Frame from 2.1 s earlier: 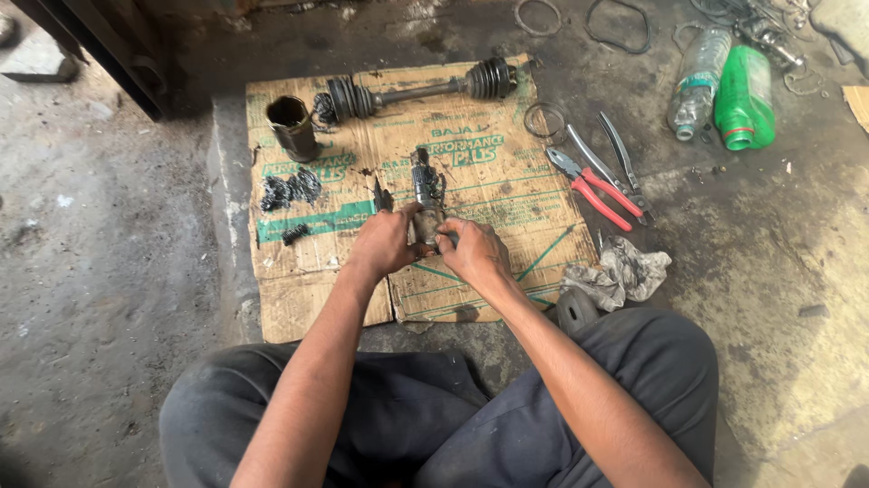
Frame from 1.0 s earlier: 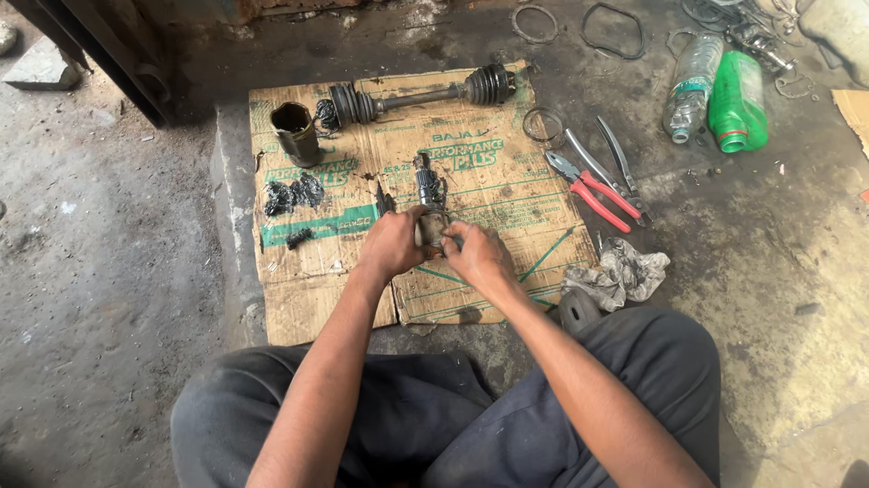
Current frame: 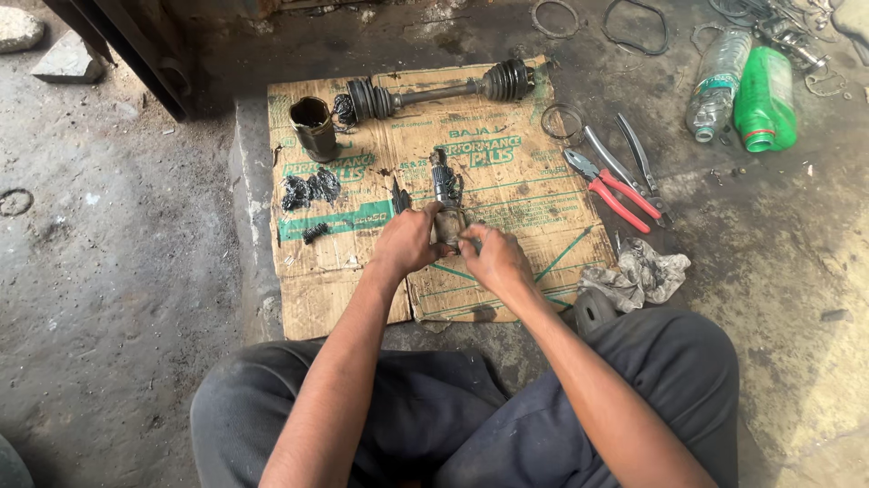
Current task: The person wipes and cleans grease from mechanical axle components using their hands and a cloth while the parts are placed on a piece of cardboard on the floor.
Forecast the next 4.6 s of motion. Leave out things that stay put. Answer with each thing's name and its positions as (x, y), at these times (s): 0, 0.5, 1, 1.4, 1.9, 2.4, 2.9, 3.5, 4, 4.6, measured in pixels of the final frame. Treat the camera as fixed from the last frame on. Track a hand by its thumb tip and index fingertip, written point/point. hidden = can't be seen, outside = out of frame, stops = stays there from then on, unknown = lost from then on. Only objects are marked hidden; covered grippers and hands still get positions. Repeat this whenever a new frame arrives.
small grey scraper tool: (471, 243) (472, 243) (474, 230) (471, 230) (467, 224) (470, 233) (473, 232) (469, 221) stops
right hand: (466, 248)/(466, 241) (468, 251)/(468, 244) (467, 233)/(468, 225) (465, 235)/(462, 226) (463, 232)/(462, 224) (460, 237)/(462, 230) (462, 235)/(465, 233) (459, 222)/(461, 214) (466, 234)/(465, 227) (461, 227)/(467, 220)

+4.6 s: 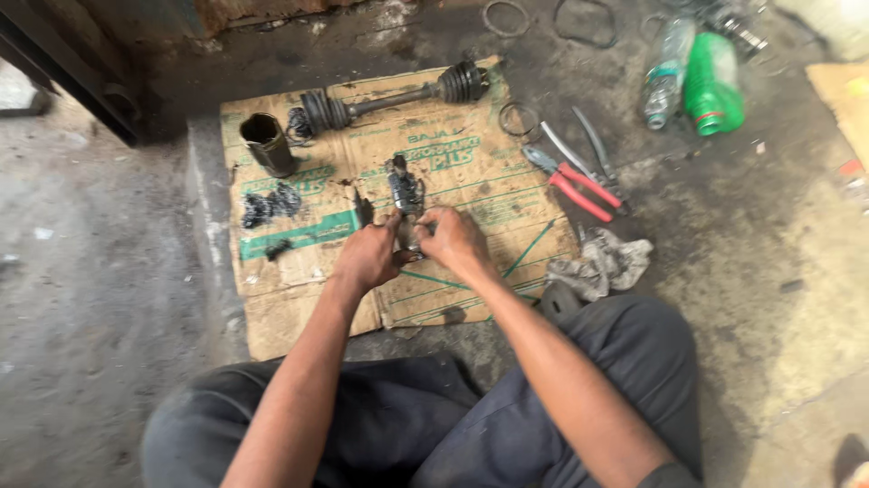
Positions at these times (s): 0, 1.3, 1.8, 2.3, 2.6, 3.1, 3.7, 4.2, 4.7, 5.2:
metal CV joint housing with splined shaft: (407, 210) (404, 212) (397, 209) (396, 206) (394, 205) (394, 205) (396, 204) (400, 205) (404, 199) (385, 201)
small grey scraper tool: (426, 228) (455, 209) (444, 245) (441, 251) (440, 254) (439, 254) (439, 252) (444, 243) (438, 246) (430, 242)
left hand: (408, 260)/(394, 212) (403, 256)/(403, 208) (415, 256)/(400, 211) (415, 255)/(399, 209) (416, 254)/(402, 210) (416, 256)/(402, 211) (415, 254)/(401, 205) (416, 256)/(400, 206) (416, 252)/(401, 204) (428, 261)/(412, 233)
right hand: (416, 230)/(422, 223) (443, 217)/(452, 205) (437, 256)/(445, 235) (429, 258)/(439, 252) (427, 252)/(435, 250) (427, 254)/(437, 251) (426, 252)/(436, 248) (432, 241)/(441, 244) (431, 247)/(435, 249) (427, 252)/(433, 244)

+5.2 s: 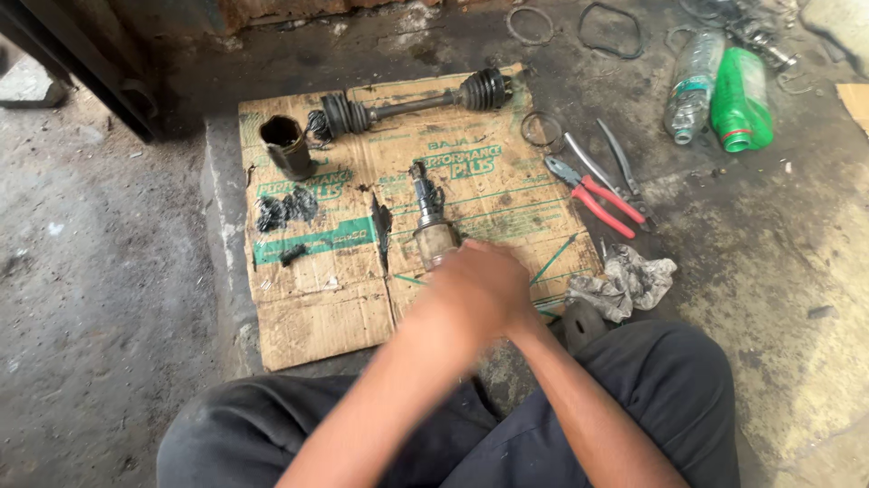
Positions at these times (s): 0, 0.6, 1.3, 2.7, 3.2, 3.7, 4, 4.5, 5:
metal CV joint housing with splined shaft: (432, 221) (432, 221) (432, 221) (441, 226) stops
small grey scraper tool: (460, 258) (450, 252) (398, 288) (474, 265) (474, 265) (470, 262) (471, 262) (471, 261) (477, 266)
left hand: (457, 277)/(441, 247) (451, 419)/(441, 390) (486, 407)/(480, 389) (451, 276)/(436, 223) stops
right hand: (457, 268)/(463, 260) (437, 252)/(448, 249) (387, 291)/(397, 286) (464, 268)/(474, 264) (464, 268)/(470, 264) (463, 264)/(466, 256) (463, 264)/(464, 257) (464, 264)/(465, 255) (464, 269)/(469, 262)

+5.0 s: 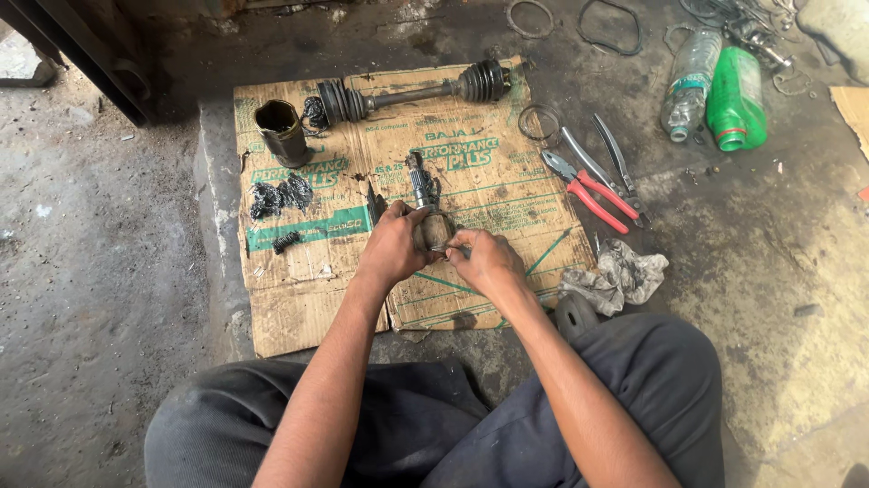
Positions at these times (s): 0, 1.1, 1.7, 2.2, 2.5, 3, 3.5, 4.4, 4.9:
small grey scraper tool: (460, 249) (459, 242) (457, 232) (455, 239) (456, 238) (455, 230) (462, 234) (465, 243) (454, 245)
right hand: (447, 252)/(453, 246) (445, 245)/(451, 243) (446, 235)/(450, 227) (446, 244)/(451, 241) (441, 240)/(448, 233) (446, 235)/(449, 232) (441, 232)/(448, 227) (450, 250)/(453, 251) (447, 249)/(452, 243)

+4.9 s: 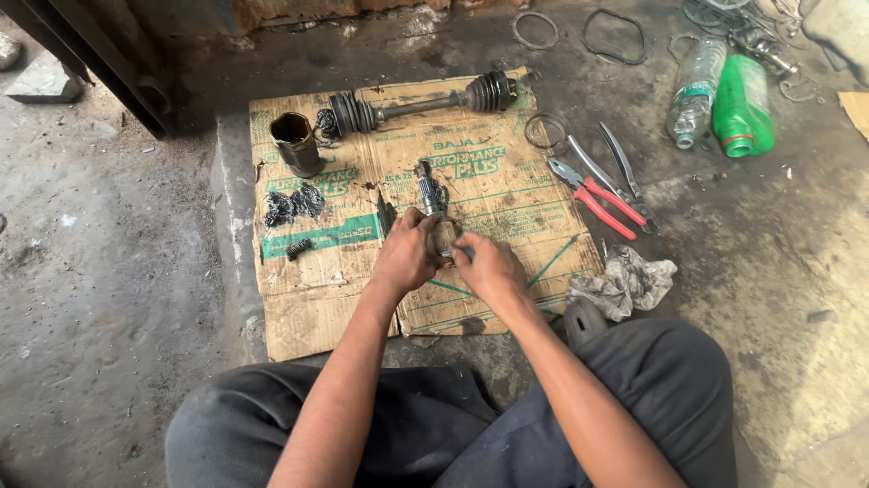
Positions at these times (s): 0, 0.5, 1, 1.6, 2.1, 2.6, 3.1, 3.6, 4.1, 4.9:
small grey scraper tool: (464, 252) (473, 247) (472, 254) (469, 238) (470, 246) (466, 234) (465, 239) (469, 256) stops
right hand: (457, 256)/(462, 251) (455, 250)/(462, 244) (458, 261)/(464, 253) (452, 240)/(456, 234) (456, 254)/(462, 247) (458, 241)/(463, 235) (453, 243)/(458, 234) (460, 260)/(469, 252) stops

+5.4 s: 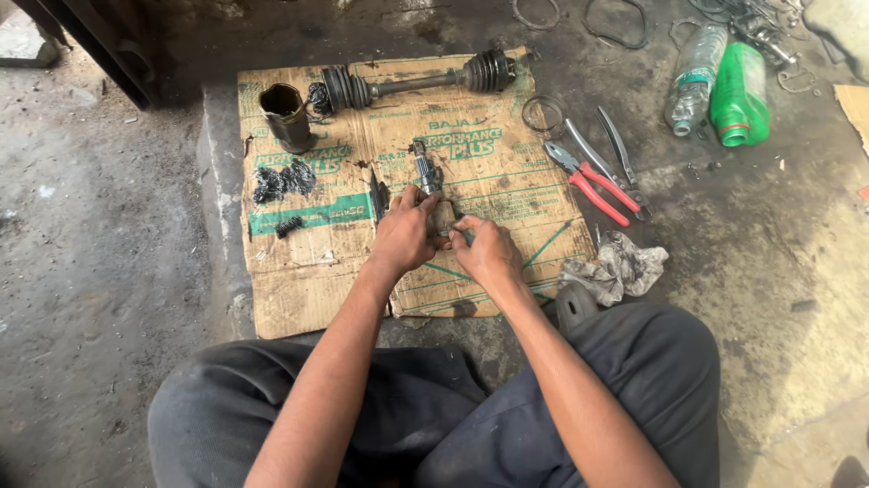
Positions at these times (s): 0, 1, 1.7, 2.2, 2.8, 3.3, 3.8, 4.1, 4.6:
small grey scraper tool: (464, 236) (459, 232) (457, 228) (456, 220) (456, 229) (462, 215) (459, 217) (462, 215) (463, 226)
right hand: (456, 239)/(460, 231) (448, 229)/(454, 219) (453, 233)/(452, 227) (446, 219)/(450, 213) (453, 232)/(455, 225) (451, 217)/(454, 215) (444, 214)/(448, 209) (446, 209)/(451, 204) (447, 221)/(452, 213)

